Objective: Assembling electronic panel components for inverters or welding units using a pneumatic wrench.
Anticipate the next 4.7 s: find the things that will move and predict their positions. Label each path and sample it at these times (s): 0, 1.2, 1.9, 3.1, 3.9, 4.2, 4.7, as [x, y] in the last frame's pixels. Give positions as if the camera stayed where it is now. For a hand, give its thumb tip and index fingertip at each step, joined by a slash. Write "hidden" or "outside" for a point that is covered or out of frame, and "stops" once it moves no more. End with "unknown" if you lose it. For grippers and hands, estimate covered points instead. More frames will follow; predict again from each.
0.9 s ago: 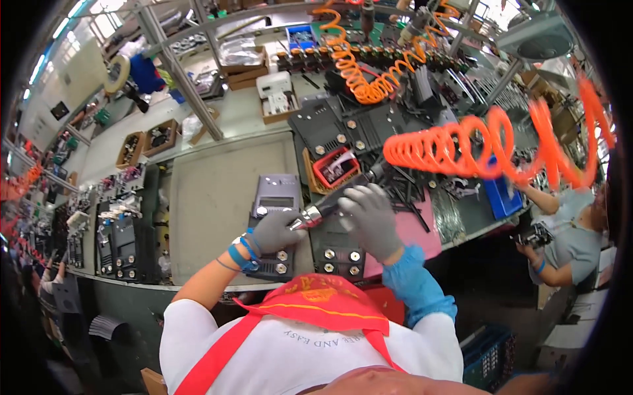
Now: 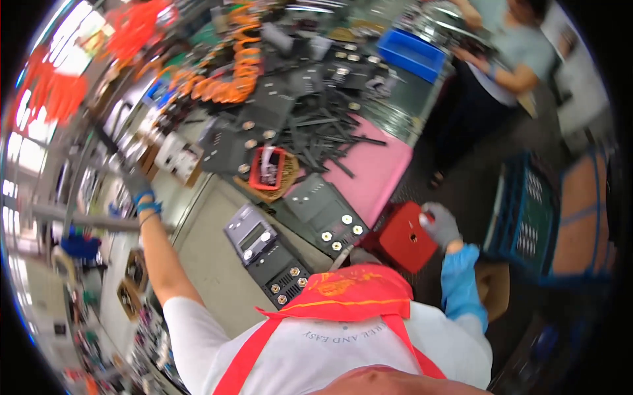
red plastic stool: [407, 237] [383, 250] [383, 250] [383, 250] hidden hidden hidden
dark panel with display window: [251, 234] [251, 234] [247, 234] [260, 265] outside outside outside
pair of black panels with brass terminals: [280, 275] [280, 275] [280, 275] [292, 293] [294, 367] outside outside
pair of dark panels with silver terminals: [324, 215] [324, 216] [328, 229] hidden hidden hidden hidden
left hand: [130, 165]/[121, 165] [234, 308]/[236, 306] [230, 234]/[232, 238] [261, 277]/[270, 274] [280, 386]/[276, 377] outside outside
right hand: [421, 215]/[423, 208] [350, 206]/[356, 206] [365, 215]/[370, 211] [300, 239]/[298, 246] [249, 365]/[245, 365] outside outside

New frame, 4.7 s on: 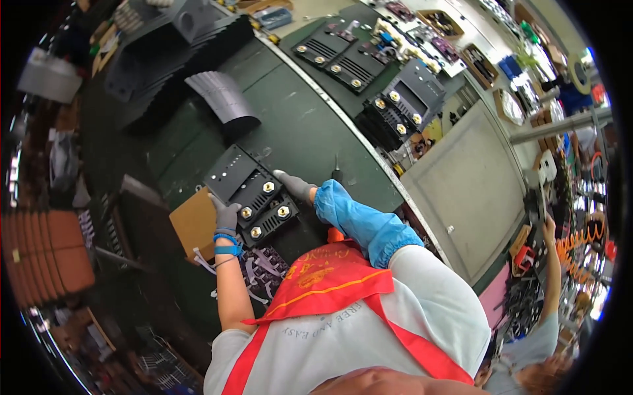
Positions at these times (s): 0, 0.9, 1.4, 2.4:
dark panel with display window: [240, 184] [235, 171] stops
stack of dark gray panels: [407, 103] [407, 103] [406, 115] [300, 130]
left hand: [237, 202]/[226, 191] [330, 96]/[326, 94] [378, 105]/[385, 123] [271, 151]/[286, 147]
right hand: [275, 171]/[271, 183] [438, 127]/[425, 130] [422, 129]/[410, 127] [322, 122]/[313, 128]

